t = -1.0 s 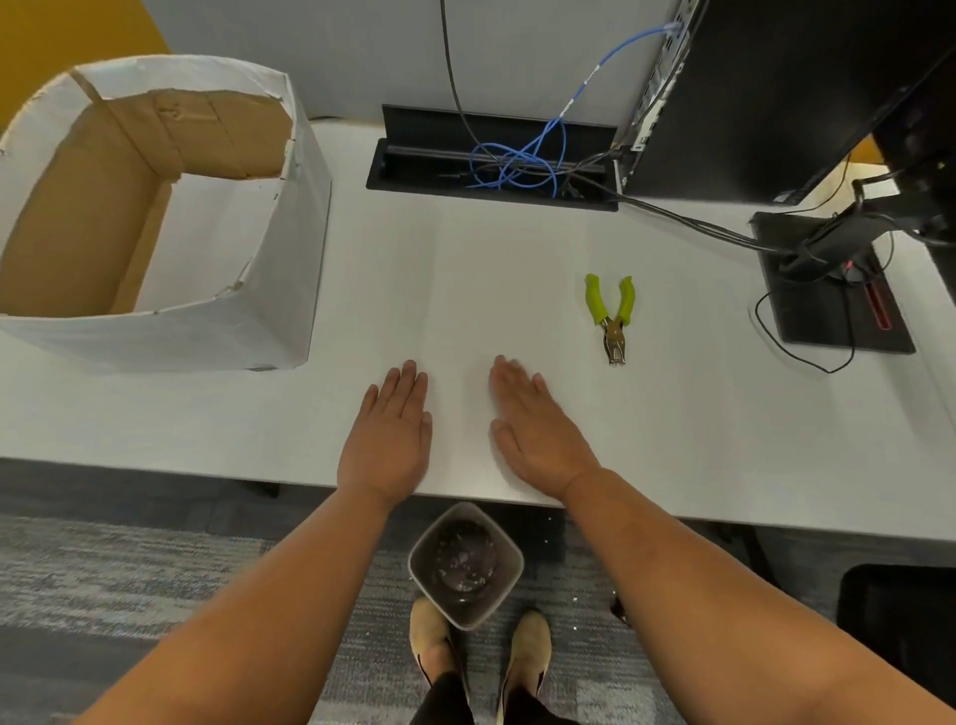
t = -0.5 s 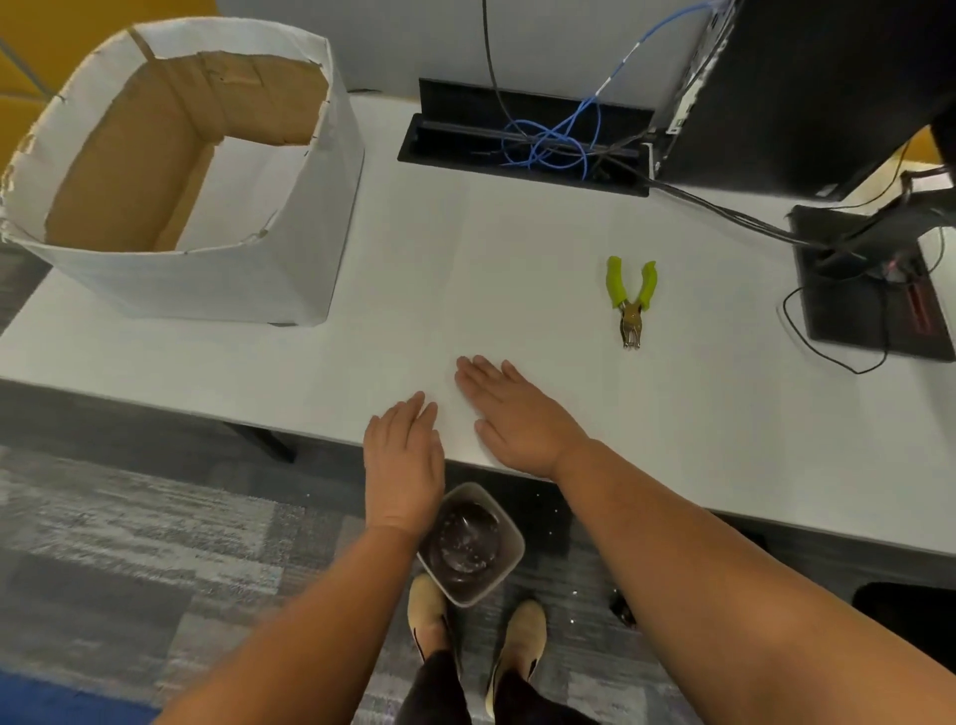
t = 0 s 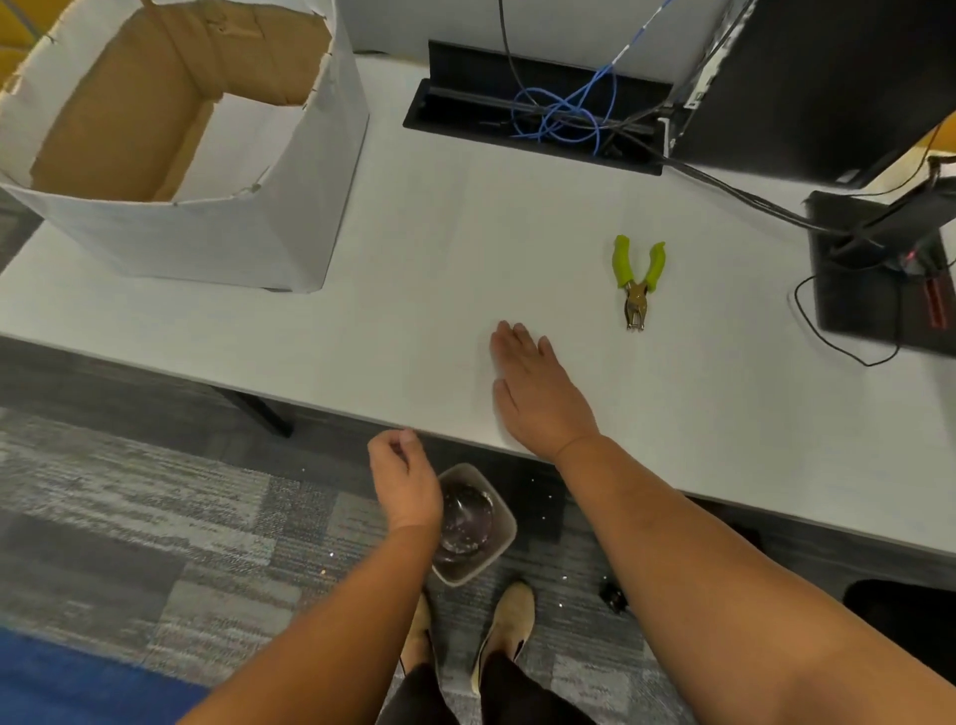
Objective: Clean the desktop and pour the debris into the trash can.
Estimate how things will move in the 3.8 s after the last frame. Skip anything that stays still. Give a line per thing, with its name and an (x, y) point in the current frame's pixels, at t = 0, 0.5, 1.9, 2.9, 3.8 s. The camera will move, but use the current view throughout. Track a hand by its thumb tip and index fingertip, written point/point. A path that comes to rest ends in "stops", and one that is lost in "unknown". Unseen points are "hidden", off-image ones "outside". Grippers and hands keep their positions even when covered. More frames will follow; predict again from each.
left hand: (407, 431)/(412, 436) (425, 422)/(468, 423) (438, 439)/(468, 447) (435, 486)/(462, 501) (437, 469)/(467, 500)
right hand: (500, 377)/(498, 331) (482, 376)/(478, 329) (456, 462)/(440, 420) (507, 420)/(514, 380) (504, 427)/(513, 383)

